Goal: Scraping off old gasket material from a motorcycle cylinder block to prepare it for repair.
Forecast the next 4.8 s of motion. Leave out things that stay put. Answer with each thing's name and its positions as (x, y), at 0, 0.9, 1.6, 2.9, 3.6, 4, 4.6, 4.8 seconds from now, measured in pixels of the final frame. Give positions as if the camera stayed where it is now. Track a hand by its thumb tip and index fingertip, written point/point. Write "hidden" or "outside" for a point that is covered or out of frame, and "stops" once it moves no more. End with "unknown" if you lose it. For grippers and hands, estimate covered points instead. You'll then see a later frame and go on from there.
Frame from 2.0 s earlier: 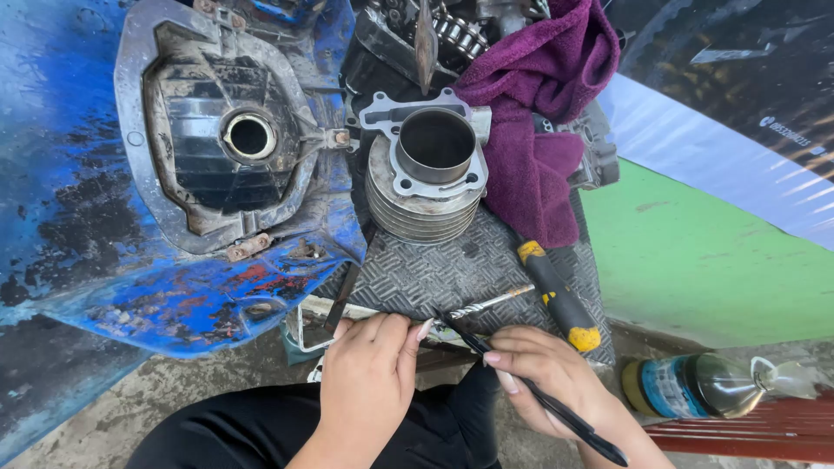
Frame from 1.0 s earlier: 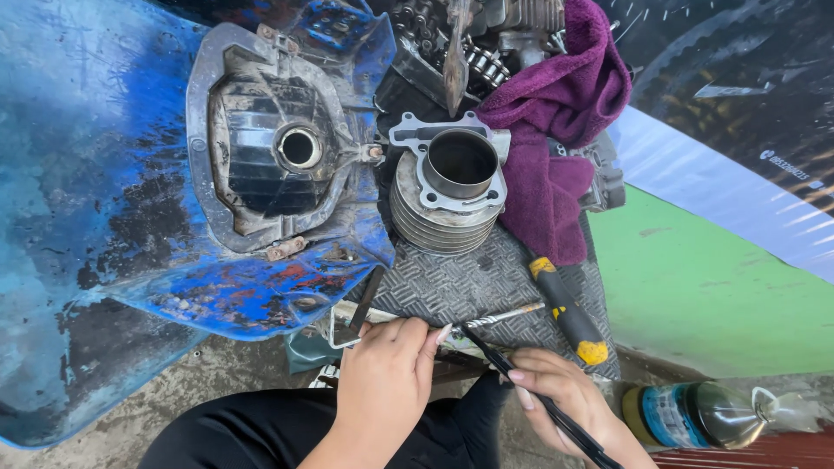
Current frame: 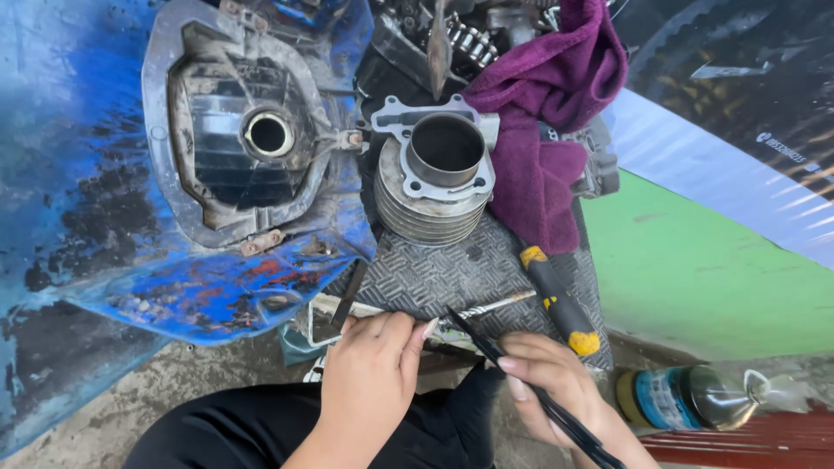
silver twist drill bit: (474, 311) (475, 316) (477, 322) (455, 330) (444, 331) stops
flat black scraping knife: (534, 391) (527, 390) (518, 392) (581, 385) (537, 383) (536, 380) (533, 378) (548, 382)
left hand: (423, 329)/(411, 337) (422, 332)/(410, 339) (427, 340)/(419, 332) (398, 345)/(399, 348) (390, 334)/(392, 330) stops
right hand: (509, 383)/(511, 364) (509, 386)/(511, 367) (501, 394)/(500, 375) (543, 387)/(552, 352) (506, 386)/(503, 371) (506, 385)/(503, 373) (504, 382)/(503, 370) (530, 385)/(529, 374)

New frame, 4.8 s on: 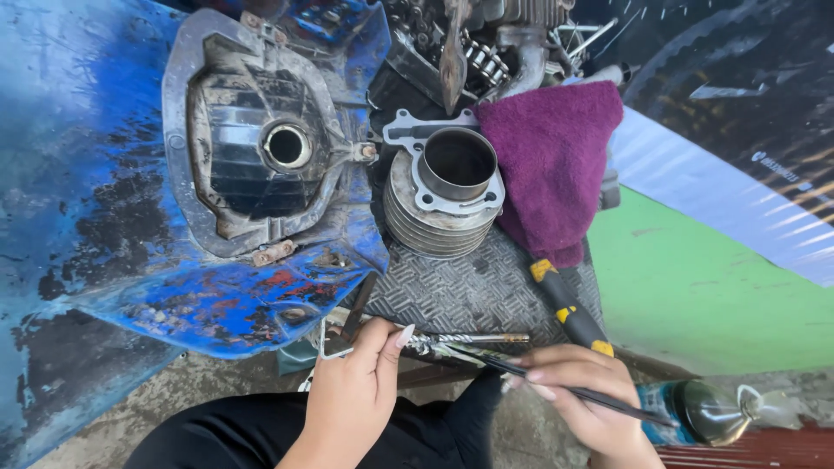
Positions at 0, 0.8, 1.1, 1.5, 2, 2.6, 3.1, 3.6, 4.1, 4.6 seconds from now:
silver twist drill bit: (451, 339) (443, 378) (426, 392) (423, 407) (435, 415) (431, 421) (434, 431) (435, 423) (441, 427) (444, 439)
flat black scraping knife: (554, 383) (493, 304) (496, 297) stops
left hand: (397, 337)/(399, 335) (395, 373)/(389, 385) (404, 386)/(394, 395) (416, 406)/(405, 410) (437, 422)/(417, 416) (443, 432)/(420, 418) (447, 439)/(424, 425) (448, 433)/(426, 414) (443, 436)/(428, 423) (443, 449)/(430, 430)
right hand: (535, 387)/(534, 376) (528, 308)/(495, 274) (429, 424)/(433, 373) (430, 421)/(431, 404) (452, 409)/(455, 411) (441, 435)/(442, 419) (450, 431)/(451, 426) (443, 421)/(448, 421) (459, 417)/(456, 419) (439, 456)/(442, 433)

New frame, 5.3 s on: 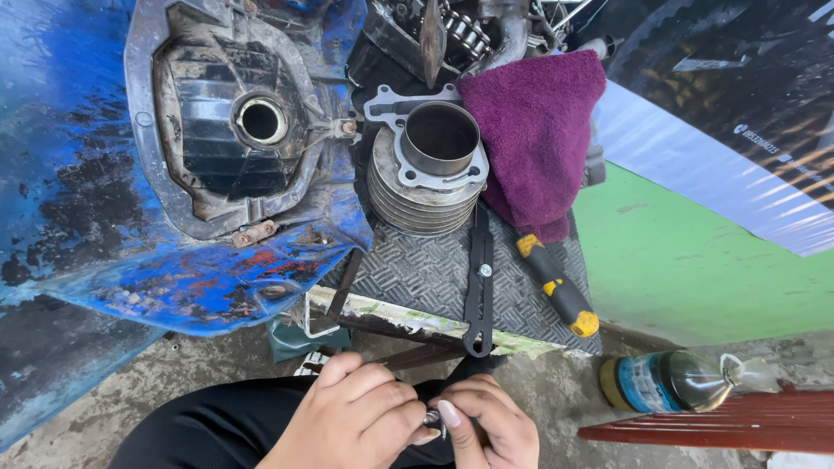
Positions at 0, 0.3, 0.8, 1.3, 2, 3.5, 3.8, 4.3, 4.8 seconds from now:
silver twist drill bit: (433, 418) (436, 411) (444, 405) (434, 390) (405, 377) (399, 314) (414, 317) (415, 321) (421, 314)
flat black scraping knife: (480, 279) (480, 279) (480, 279) (480, 279) (480, 279) (480, 279) (530, 334) (520, 373) (546, 371)
left hand: (426, 427)/(423, 406) (429, 425)/(424, 406) (420, 424)/(431, 405) (400, 410)/(415, 390) (378, 391)/(396, 368) (353, 371)/(342, 361) (381, 362)/(376, 341) (388, 362)/(379, 330) (389, 360)/(383, 374)
right hand: (440, 412)/(438, 410) (445, 401)/(446, 403) (457, 390)/(457, 395) (490, 374)/(485, 366) (522, 330)/(536, 329) (486, 368)/(457, 313) (522, 396)/(525, 359) (506, 417)/(497, 368) (546, 360)/(537, 331)

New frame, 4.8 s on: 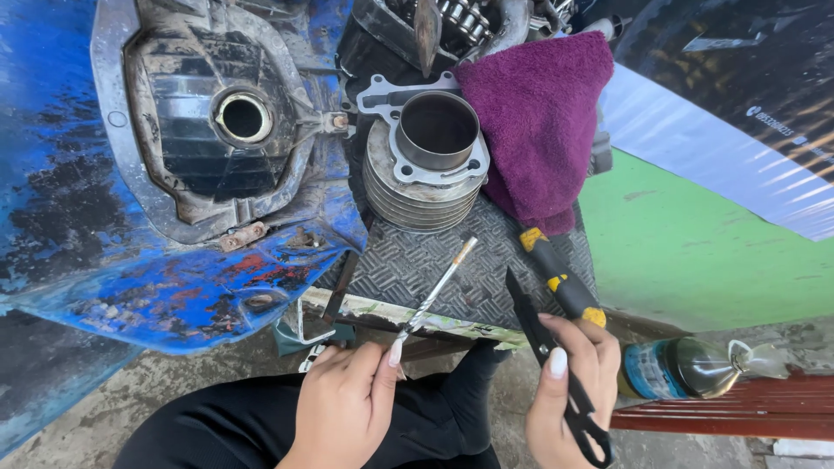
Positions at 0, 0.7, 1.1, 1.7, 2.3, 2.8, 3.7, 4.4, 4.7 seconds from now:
silver twist drill bit: (425, 307) (424, 298) (432, 300) (410, 314) (406, 307) stops
flat black scraping knife: (555, 365) (462, 399) (494, 386) (504, 325) (493, 335) (491, 331) (498, 335) (499, 343) (499, 352)
left hand: (393, 355)/(387, 370) (395, 356)/(391, 381) (389, 349)/(385, 370) (387, 335)/(379, 329) (370, 314)/(386, 315) (375, 312)/(387, 315) (367, 307)/(382, 316) (366, 302)/(377, 314) (364, 300)/(375, 314)
right hand: (555, 353)/(545, 322) (485, 419)/(481, 405) (503, 407)/(503, 368) (490, 324)/(500, 316) (473, 337)/(466, 326) (484, 335)/(478, 329) (485, 344)/(479, 335) (479, 352)/(476, 342) (476, 354)/(471, 346)

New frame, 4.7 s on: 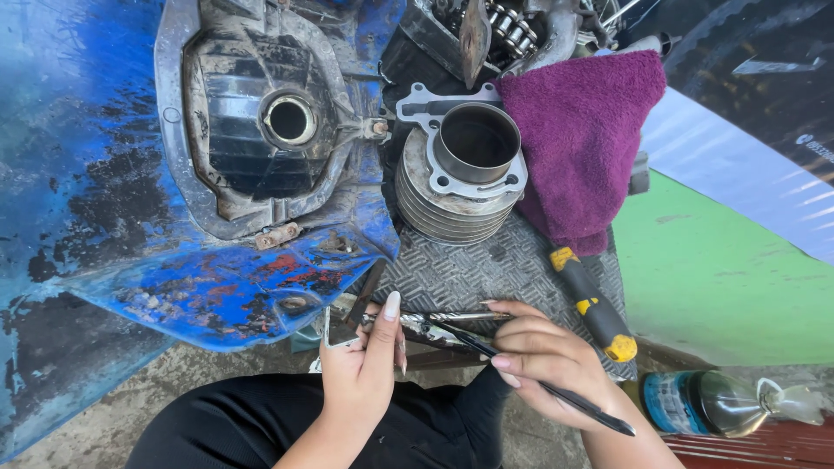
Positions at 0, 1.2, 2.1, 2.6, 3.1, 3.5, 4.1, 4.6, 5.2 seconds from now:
silver twist drill bit: (437, 317) (435, 320) (410, 352) (417, 374) (441, 371) (448, 378) (462, 394) (455, 430) (411, 385)
flat black scraping knife: (532, 377) (557, 355) (507, 277) stops
left hand: (392, 308)/(402, 323) (386, 308)/(395, 322) (367, 350)/(384, 373) (391, 391)/(394, 404) (399, 364)/(402, 400) (386, 353)/(391, 406) (398, 360)/(381, 406) (405, 368)/(377, 419) (365, 331)/(358, 360)
right hand: (502, 375)/(498, 366) (529, 360)/(529, 338) (456, 378)/(472, 347) (416, 387)/(410, 387) (446, 384)/(438, 390) (446, 390)/(440, 405) (470, 394)/(459, 397) (541, 392)/(524, 389) (446, 389)/(444, 380)

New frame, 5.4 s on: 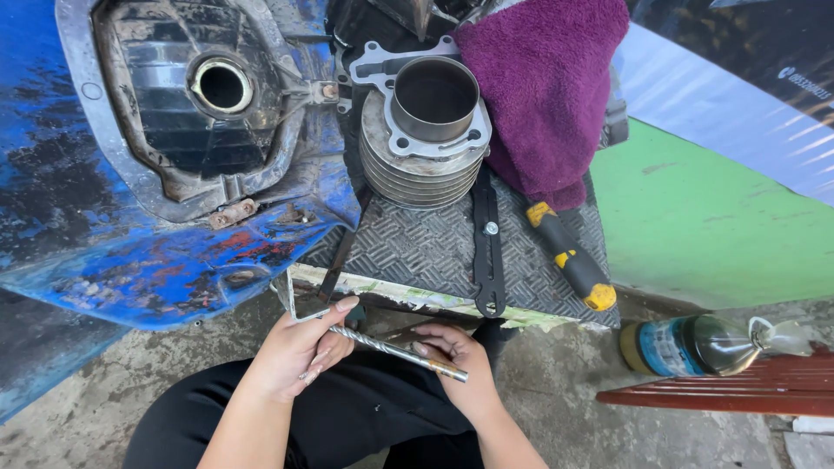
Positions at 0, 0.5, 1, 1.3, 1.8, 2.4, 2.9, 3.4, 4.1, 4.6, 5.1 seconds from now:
silver twist drill bit: (390, 349) (391, 346) (393, 344) (393, 344) (395, 343) (395, 343) (397, 344) (394, 343) (397, 340) (443, 364) (482, 389)
left hand: (342, 305)/(337, 328) (345, 305)/(345, 323) (345, 306)/(349, 320) (345, 305)/(350, 321) (344, 305)/(351, 320) (345, 306)/(351, 316) (347, 307)/(352, 319) (346, 306)/(353, 317) (347, 307)/(356, 323) (399, 356)/(400, 354) (443, 382)/(418, 421)
right hand: (421, 352)/(419, 334) (425, 329)/(419, 328) (417, 341)/(412, 326) (412, 350)/(410, 323) (408, 334)/(409, 334) (407, 342)/(409, 321) (415, 326)/(427, 326) (403, 319)/(407, 316) (391, 318)/(388, 341) (481, 397)/(487, 348) (492, 393)/(488, 381)

